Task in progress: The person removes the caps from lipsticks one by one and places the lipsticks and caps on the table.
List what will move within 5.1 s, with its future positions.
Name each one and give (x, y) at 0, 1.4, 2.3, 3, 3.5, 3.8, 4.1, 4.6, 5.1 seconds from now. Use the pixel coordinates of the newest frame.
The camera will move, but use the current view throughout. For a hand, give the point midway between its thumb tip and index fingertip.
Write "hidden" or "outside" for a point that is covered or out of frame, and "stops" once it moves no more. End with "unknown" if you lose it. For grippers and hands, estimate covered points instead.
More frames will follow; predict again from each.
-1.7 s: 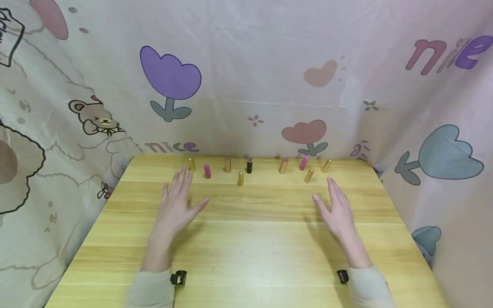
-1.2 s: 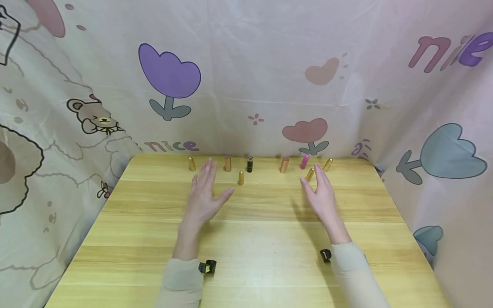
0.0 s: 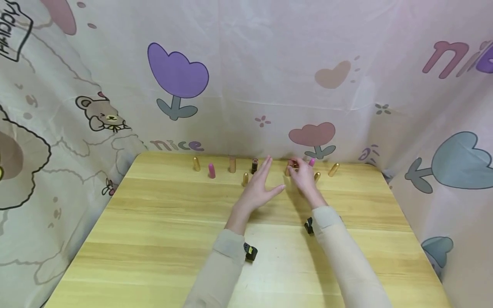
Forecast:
rose-gold lipstick: (288, 170) (279, 176) (272, 184) (270, 187) (262, 186) (250, 184) (241, 186) (237, 189) (236, 189)
rose-gold lipstick cap: (291, 163) (287, 171) (283, 181) (281, 183) (293, 180) (293, 181) (289, 185) (280, 189) (275, 193)
left hand: (274, 171) (281, 175) (273, 186) (269, 190) (258, 189) (248, 186) (239, 189) (233, 192) (233, 192)
right hand: (286, 163) (284, 170) (280, 180) (281, 183) (292, 179) (291, 180) (285, 184) (274, 189) (269, 193)

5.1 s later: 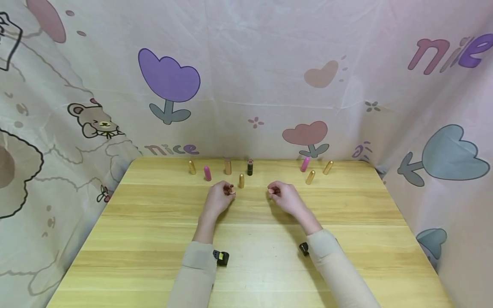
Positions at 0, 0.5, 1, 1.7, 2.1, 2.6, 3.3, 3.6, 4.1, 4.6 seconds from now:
gold lipstick: (310, 178) (310, 178) (310, 178) (310, 178) (310, 178) (312, 177) (307, 180) (302, 180) (293, 177) (289, 174)
gold lipstick cap: (313, 173) (313, 173) (313, 173) (313, 173) (313, 173) (313, 173) (311, 174) (308, 172) (301, 172) (298, 169)
left hand: (229, 194) (229, 194) (229, 195) (228, 195) (228, 186) (238, 173) (270, 170) (281, 170) (290, 173) (290, 173)
right hand: (265, 193) (264, 194) (264, 191) (293, 171) (308, 170) (310, 173) (307, 173) (304, 172) (297, 171) (294, 168)

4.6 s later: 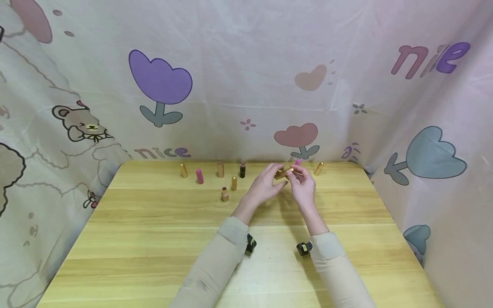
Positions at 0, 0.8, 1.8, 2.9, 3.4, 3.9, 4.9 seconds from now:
gold lipstick: (282, 175) (279, 174) (267, 173) (234, 185) (225, 192) (222, 198) (223, 202)
gold lipstick cap: (290, 170) (289, 172) (304, 169) (282, 186) (269, 199) (266, 210) (266, 214)
left hand: (282, 174) (279, 175) (265, 174) (231, 188) (221, 196) (219, 202) (218, 206)
right hand: (286, 169) (286, 170) (303, 168) (279, 187) (264, 202) (260, 212) (268, 197)

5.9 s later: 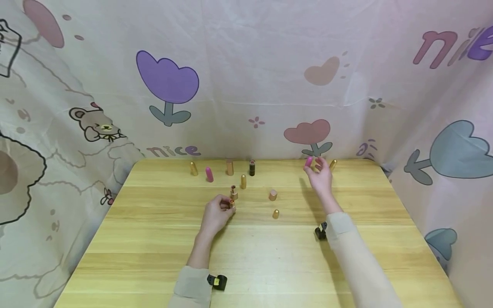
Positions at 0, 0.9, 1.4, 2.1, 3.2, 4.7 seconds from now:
pink lipstick: (307, 164) (304, 170) (303, 168) (296, 166) (270, 173) (267, 180)
pink lipstick cap: (310, 159) (308, 162) (310, 161) (305, 160) (278, 166) (278, 173)
left hand: (228, 208) (226, 205) (218, 186) (236, 167) (263, 168) (264, 181)
right hand: (309, 162) (303, 163) (305, 160) (298, 160) (274, 165) (274, 173)

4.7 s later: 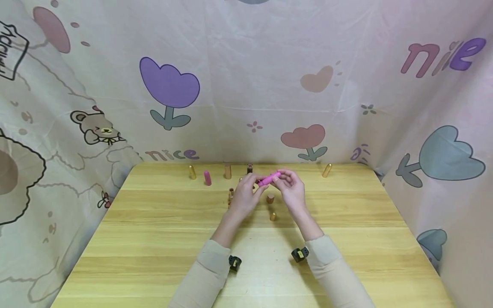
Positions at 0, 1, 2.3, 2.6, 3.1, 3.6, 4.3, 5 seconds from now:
pink lipstick: (265, 181) (252, 177) (226, 201) (224, 209) (227, 215) stops
pink lipstick cap: (275, 175) (287, 174) (280, 203) (277, 211) (275, 221) (276, 226) stops
left hand: (262, 183) (247, 179) (223, 206) (220, 215) (223, 221) (224, 223) stops
right hand: (271, 176) (285, 173) (276, 204) (273, 213) (270, 224) (270, 229) (270, 230) (280, 211)

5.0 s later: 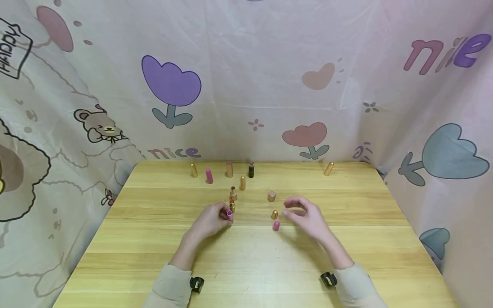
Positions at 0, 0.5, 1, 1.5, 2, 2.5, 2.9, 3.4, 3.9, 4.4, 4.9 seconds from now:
gold lipstick: (329, 169) (329, 169) (329, 169) (330, 167) (327, 171) (325, 175) (324, 174) (319, 174) (303, 181) (288, 188) (273, 194)
left hand: (226, 222) (225, 222) (226, 222) (226, 223) (227, 224) (223, 216) (218, 200) (221, 188) (234, 185) (250, 185) (262, 193)
right hand: (281, 209) (321, 173) (333, 163) (328, 164) (326, 168) (326, 170) (327, 169) (321, 170) (304, 178) (289, 186) (274, 191)

